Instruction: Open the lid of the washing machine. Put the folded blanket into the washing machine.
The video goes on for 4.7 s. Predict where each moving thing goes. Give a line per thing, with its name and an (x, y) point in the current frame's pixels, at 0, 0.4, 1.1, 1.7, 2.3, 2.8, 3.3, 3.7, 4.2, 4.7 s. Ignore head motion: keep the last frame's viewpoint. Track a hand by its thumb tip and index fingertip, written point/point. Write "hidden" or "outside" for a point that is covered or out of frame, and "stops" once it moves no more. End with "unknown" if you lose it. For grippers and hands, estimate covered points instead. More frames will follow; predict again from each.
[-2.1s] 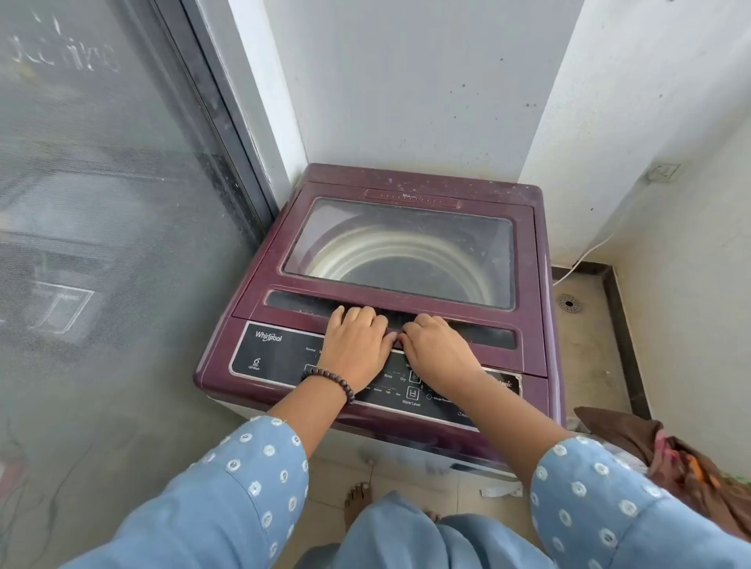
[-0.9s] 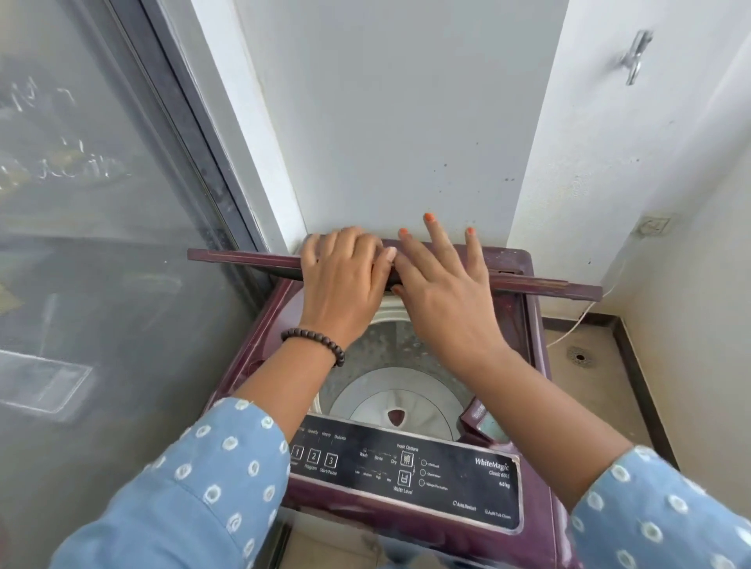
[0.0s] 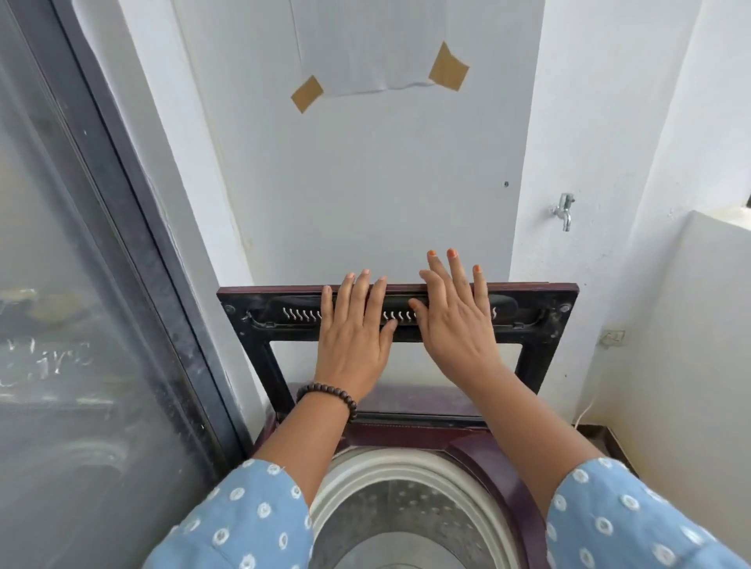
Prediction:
maroon washing machine lid with glass window: (397, 361) (399, 349) (400, 347) (397, 347) (376, 332) stops
left hand: (389, 317)/(376, 281) (391, 294)/(380, 264) (390, 269)/(381, 252) (390, 275)/(382, 250) (418, 365)/(425, 333) (476, 450)/(479, 433) outside outside outside outside
right hand: (418, 297)/(425, 277) (428, 290)/(432, 264) (423, 276)/(433, 249) (423, 284)/(431, 247) (442, 362)/(438, 339) (499, 452)/(493, 455) outside outside outside outside

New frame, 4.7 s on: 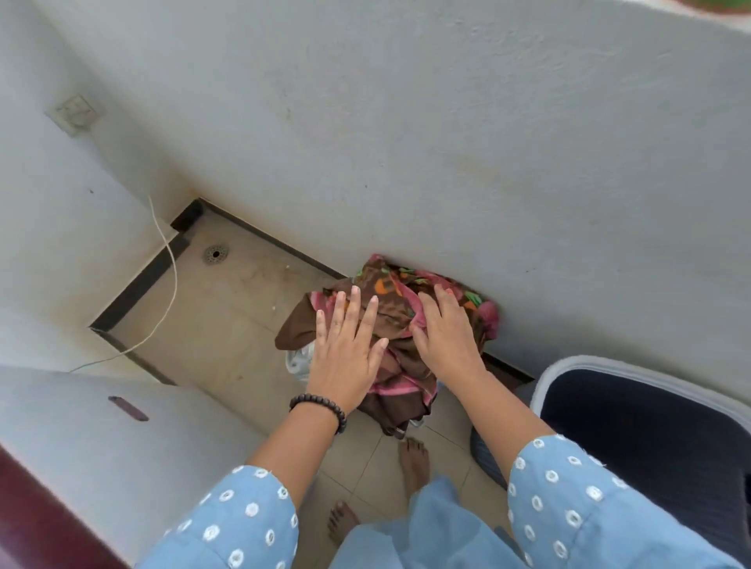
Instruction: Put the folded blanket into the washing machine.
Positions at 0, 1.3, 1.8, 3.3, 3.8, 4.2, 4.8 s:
brown and pink floral blanket: (395, 334) (391, 340) (393, 354) (361, 384) (354, 376) (337, 355) (354, 368)
left hand: (383, 338)/(372, 296) (393, 338)/(376, 300) (344, 296)/(343, 291) (189, 344)/(181, 345) outside unknown
right hand: (414, 328)/(425, 295) (386, 322)/(396, 319) (345, 301)/(348, 291) (137, 385)/(171, 365) (185, 404)/(157, 355) (268, 305)/(292, 327) outside/(84, 391)

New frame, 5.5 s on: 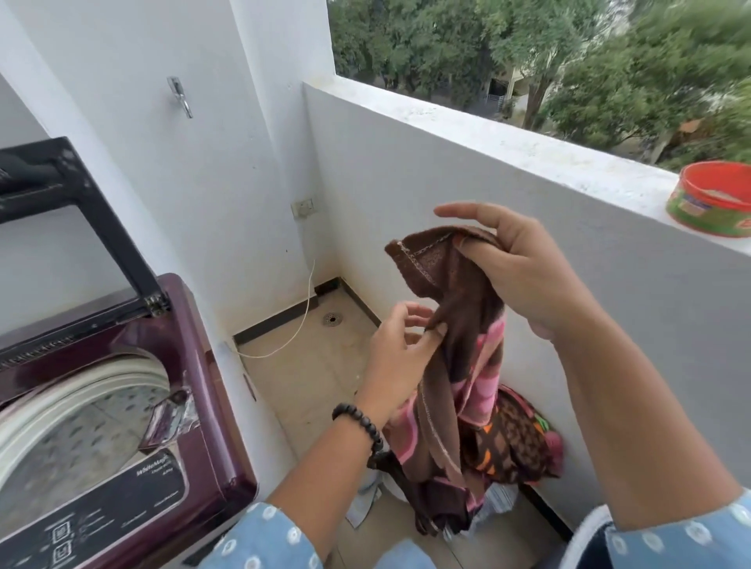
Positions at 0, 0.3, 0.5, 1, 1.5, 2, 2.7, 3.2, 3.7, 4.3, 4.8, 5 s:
brown and pink floral blanket: (460, 399) (468, 400) (465, 418) (474, 366) (464, 371) (454, 375) (476, 364) (458, 338) (467, 333) (486, 326) (478, 338) (476, 354)
left hand: (444, 321)/(437, 315) (407, 317)/(405, 330) (437, 335)/(426, 325) (404, 383)/(399, 374) (387, 242)/(409, 234) (419, 292)/(402, 288) (457, 264)/(450, 242) (339, 324)/(339, 326) (394, 234)/(404, 229) (422, 324)/(426, 310) (422, 196)/(414, 193) (482, 193)/(471, 194)
right hand: (463, 240)/(435, 218) (474, 283)/(443, 251) (430, 307)/(417, 292) (568, 143)/(554, 135) (509, 204)/(491, 191) (440, 243)/(431, 245) (447, 234)/(440, 226) (508, 178)/(502, 170) (499, 188)/(498, 178) (514, 149)/(516, 128) (510, 198)/(519, 164) (447, 247)/(454, 199)

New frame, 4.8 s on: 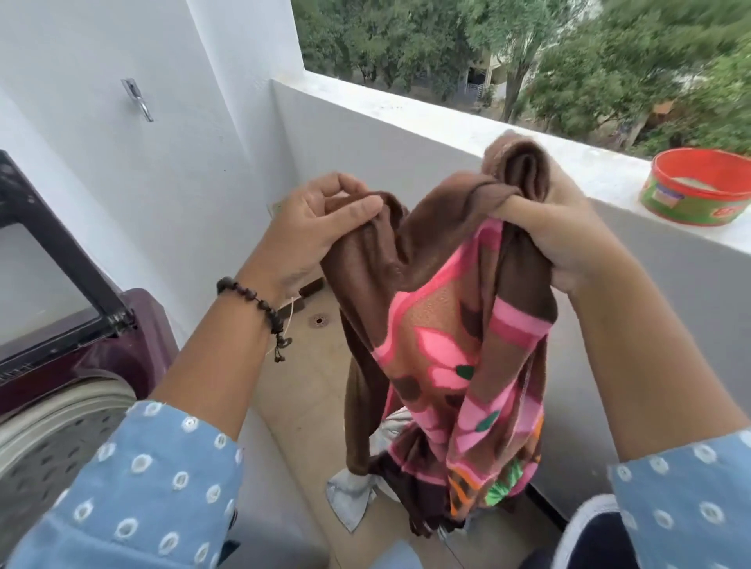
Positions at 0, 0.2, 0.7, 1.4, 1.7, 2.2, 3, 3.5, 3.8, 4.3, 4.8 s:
brown and pink floral blanket: (448, 352) (447, 369) (486, 322) (459, 346) (479, 317) (434, 384) (424, 345) (454, 341) (462, 323) (446, 347) (434, 353)
left hand: (381, 203)/(371, 200) (443, 197)/(433, 198) (378, 295)/(383, 297) (406, 265)/(410, 244) (369, 310)/(365, 315) (382, 225)/(388, 203) (319, 182)/(347, 187) (203, 147)/(239, 172) (426, 287)/(412, 248) (399, 151)/(415, 168) (455, 258)/(446, 197)
right hand: (474, 200)/(483, 162) (411, 256)/(418, 202) (494, 149)/(513, 105) (410, 213)/(409, 149) (473, 135)/(472, 101) (389, 288)/(370, 254) (409, 252)/(394, 180) (500, 178)/(492, 159) (511, 150)/(502, 118) (440, 231)/(431, 164) (401, 200)/(396, 173)

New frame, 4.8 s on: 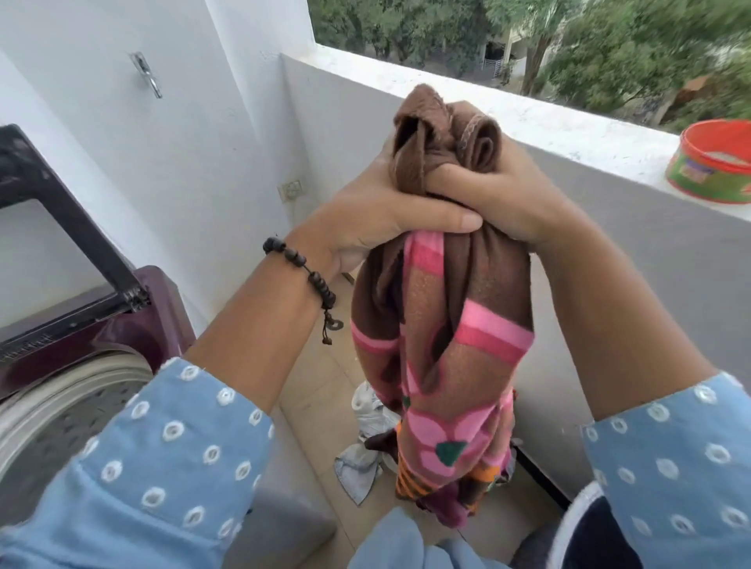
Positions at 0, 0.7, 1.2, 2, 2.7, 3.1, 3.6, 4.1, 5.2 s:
brown and pink floral blanket: (444, 328) (420, 315) (445, 289) (378, 346) (408, 383) (358, 340) (417, 313) (351, 296) (359, 284)
left hand: (468, 231)/(459, 169) (339, 213)/(353, 160) (344, 195)/(338, 147) (318, 180)/(309, 171) (363, 341)/(346, 224) (323, 259)/(293, 186) (292, 235)/(272, 190) (268, 206)/(273, 203) (305, 217)/(274, 139)
right hand: (413, 170)/(407, 143) (442, 257)/(431, 263) (456, 190)/(438, 144) (339, 306)/(353, 284) (365, 329)/(359, 286) (348, 341)/(345, 269) (395, 268)/(390, 218) (336, 317)/(376, 236) (387, 324)/(378, 273)

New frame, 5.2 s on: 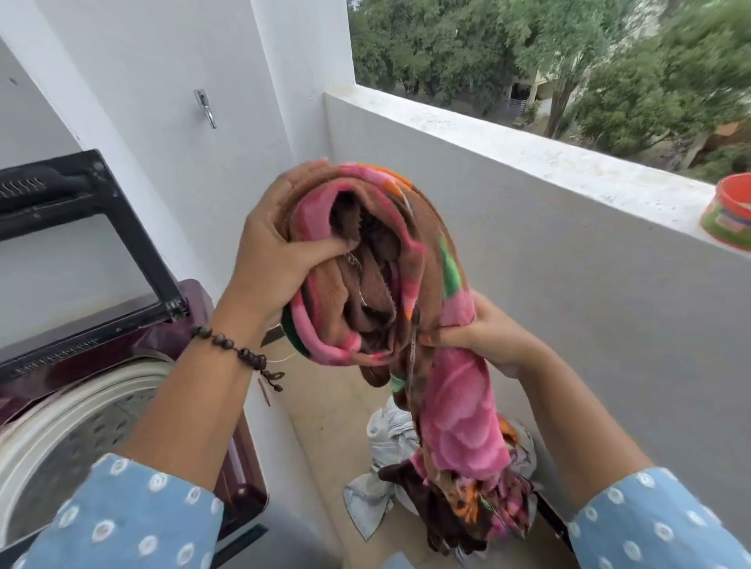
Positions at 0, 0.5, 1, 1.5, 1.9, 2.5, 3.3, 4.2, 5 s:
brown and pink floral blanket: (399, 311) (400, 306) (384, 285) (431, 333) (415, 370) (393, 344) (377, 300) (402, 325) (406, 275)
left hand: (358, 246)/(336, 176) (329, 256)/(303, 207) (320, 222)/(306, 216) (388, 358)/(338, 199) (394, 344)/(416, 231) (350, 292)/(331, 201) (291, 264)/(239, 213) (364, 264)/(350, 210) (325, 263)/(296, 223)
right hand: (422, 351)/(414, 301) (451, 306)/(435, 258) (422, 308)/(401, 285) (433, 294)/(417, 239) (435, 332)/(417, 305) (466, 272)/(408, 264) (410, 308)/(398, 273) (443, 323)/(418, 243) (457, 250)/(456, 200)

